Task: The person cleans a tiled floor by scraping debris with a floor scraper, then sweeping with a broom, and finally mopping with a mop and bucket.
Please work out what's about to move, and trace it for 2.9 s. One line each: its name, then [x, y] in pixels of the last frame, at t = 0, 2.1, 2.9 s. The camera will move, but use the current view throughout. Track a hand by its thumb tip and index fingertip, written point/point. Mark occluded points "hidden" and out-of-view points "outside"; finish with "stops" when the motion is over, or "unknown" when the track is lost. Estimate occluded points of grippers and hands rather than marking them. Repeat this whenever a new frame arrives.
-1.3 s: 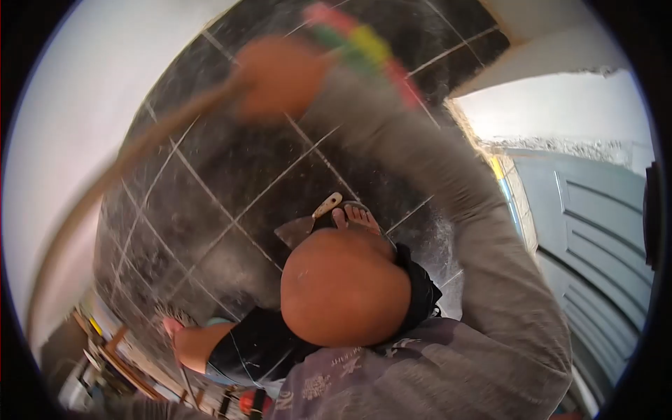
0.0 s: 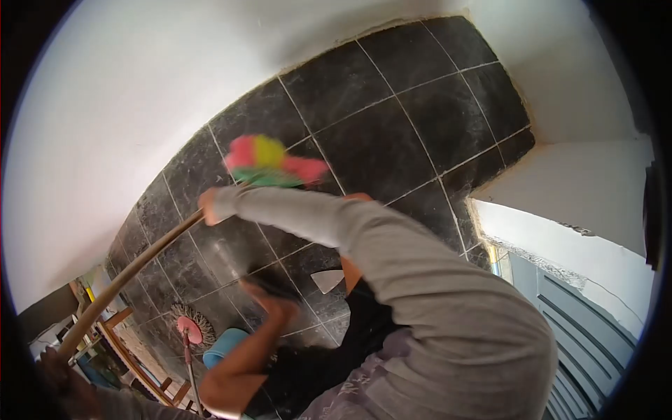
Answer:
wooden-handled broom with pink and yellow bristles: [184, 226] [417, 35] [219, 87]
right hand: [210, 215]/[210, 210] [433, 61]/[438, 59] [262, 104]/[267, 100]

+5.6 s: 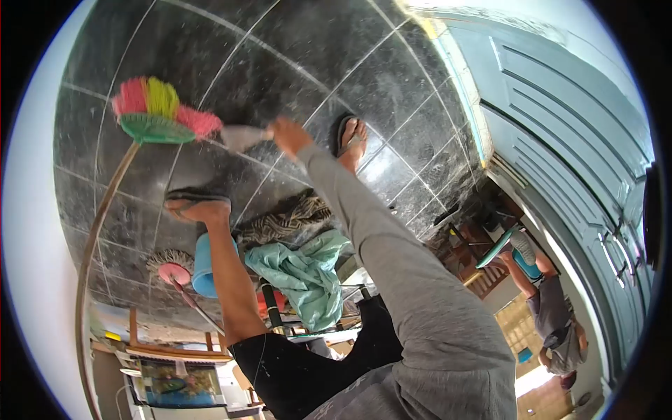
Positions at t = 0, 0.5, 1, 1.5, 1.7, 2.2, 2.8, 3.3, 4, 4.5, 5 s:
wooden-handled broom with pink and yellow bristles: hidden hidden [473, 186] [253, 313] [352, 322] [145, 333] [120, 324] [82, 309] hidden hidden hidden

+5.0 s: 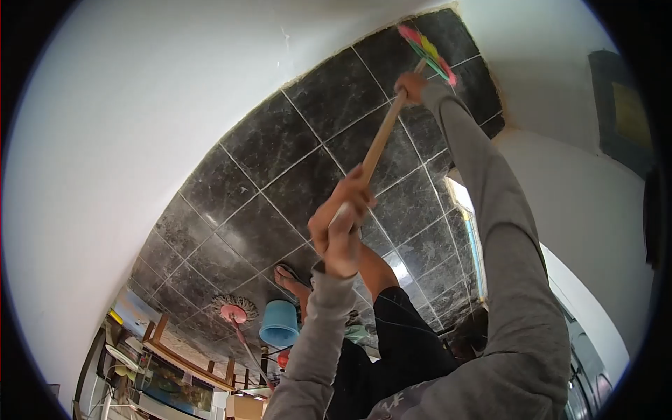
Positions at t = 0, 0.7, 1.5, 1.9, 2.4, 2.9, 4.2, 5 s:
wooden-handled broom with pink and yellow bristles: [388, 124] [432, 120] [445, 145] [381, 175] [420, 197] [166, 326] [160, 309] [139, 360]
left hand: [331, 219]/[351, 224] [402, 216]/[413, 210] [400, 275]/[401, 272] [284, 286]/[322, 263] [352, 307]/[369, 321] [140, 405]/[157, 410] [136, 361]/[144, 361] [134, 394]/[140, 394]
right hand: [387, 103]/[389, 97] [429, 100]/[429, 98] [421, 140]/[428, 139] [365, 169]/[366, 168] [419, 161]/[416, 150] [184, 284]/[192, 282] [192, 261]/[196, 258] [149, 335]/[152, 334]

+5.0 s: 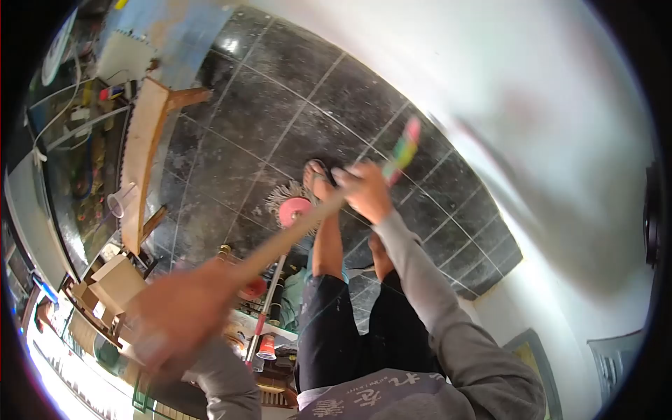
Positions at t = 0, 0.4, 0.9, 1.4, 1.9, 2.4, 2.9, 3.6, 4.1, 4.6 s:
wooden-handled broom with pink and yellow bristles: [326, 209] [166, 131] [193, 153] [119, 84] [76, 78] [143, 81] [77, 88] [75, 146] [107, 171] [260, 125]
left hand: [189, 306]/[206, 307] [46, 269]/[79, 279] [43, 230]/[71, 251] unknown
right hand: [339, 176]/[341, 178] [192, 103]/[206, 108] [241, 135]/[252, 137] [169, 91]/[185, 86] [124, 57]/[123, 59] [212, 83]/[222, 79] [141, 78]/[156, 68] [131, 103]/[146, 97] [197, 123]/[202, 119] [344, 169]/[336, 149]

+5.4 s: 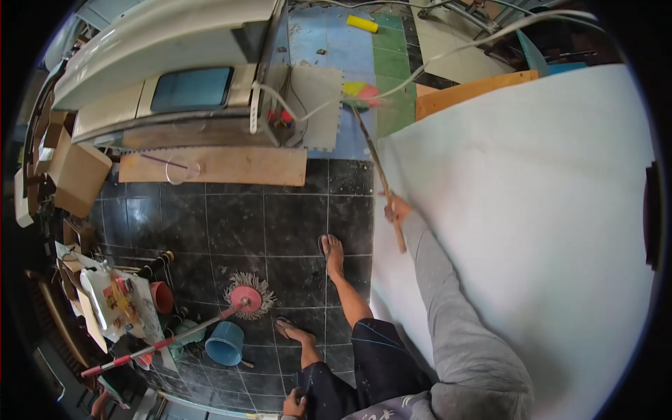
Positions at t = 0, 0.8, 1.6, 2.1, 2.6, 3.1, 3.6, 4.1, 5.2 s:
wooden-handled broom with pink and yellow bristles: [376, 163] [373, 106] [337, 239] [298, 345] [174, 280] [234, 282] [197, 264] [223, 262] [263, 338]
spin mop with pink head and red-and-steel handle: [189, 332] [189, 332] [189, 332] [185, 332] [200, 363] [211, 387] [244, 418] [247, 419] outside
left hand: [304, 398]/[299, 391] [312, 373]/[307, 367] [183, 347]/[188, 349] [176, 341]/[178, 343] [187, 360]/[190, 361] [182, 380]/[187, 381] [203, 407]/[207, 407] [210, 410]/[215, 411] outside
right hand: [388, 188]/[379, 191] [385, 130]/[375, 135] [361, 265]/[354, 278] [320, 365]/[317, 377] [187, 289]/[179, 278] [271, 301]/[264, 289] [242, 281]/[228, 271] [279, 293]/[268, 280] [311, 355]/[299, 345]

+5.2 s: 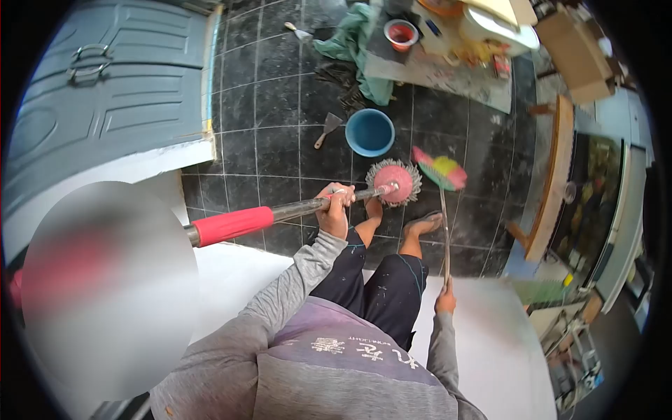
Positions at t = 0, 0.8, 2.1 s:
wooden-handled broom with pink and yellow bristles: [445, 229] [459, 276] [570, 132]
spin mop with pink head and red-and-steel handle: [302, 208] [228, 291] [400, 339]
left hand: [343, 193]/[344, 203] [304, 264]/[313, 269] [422, 281]/[428, 290]
right hand: [445, 285]/[452, 273] [473, 325]/[471, 323] [613, 143]/[612, 142]

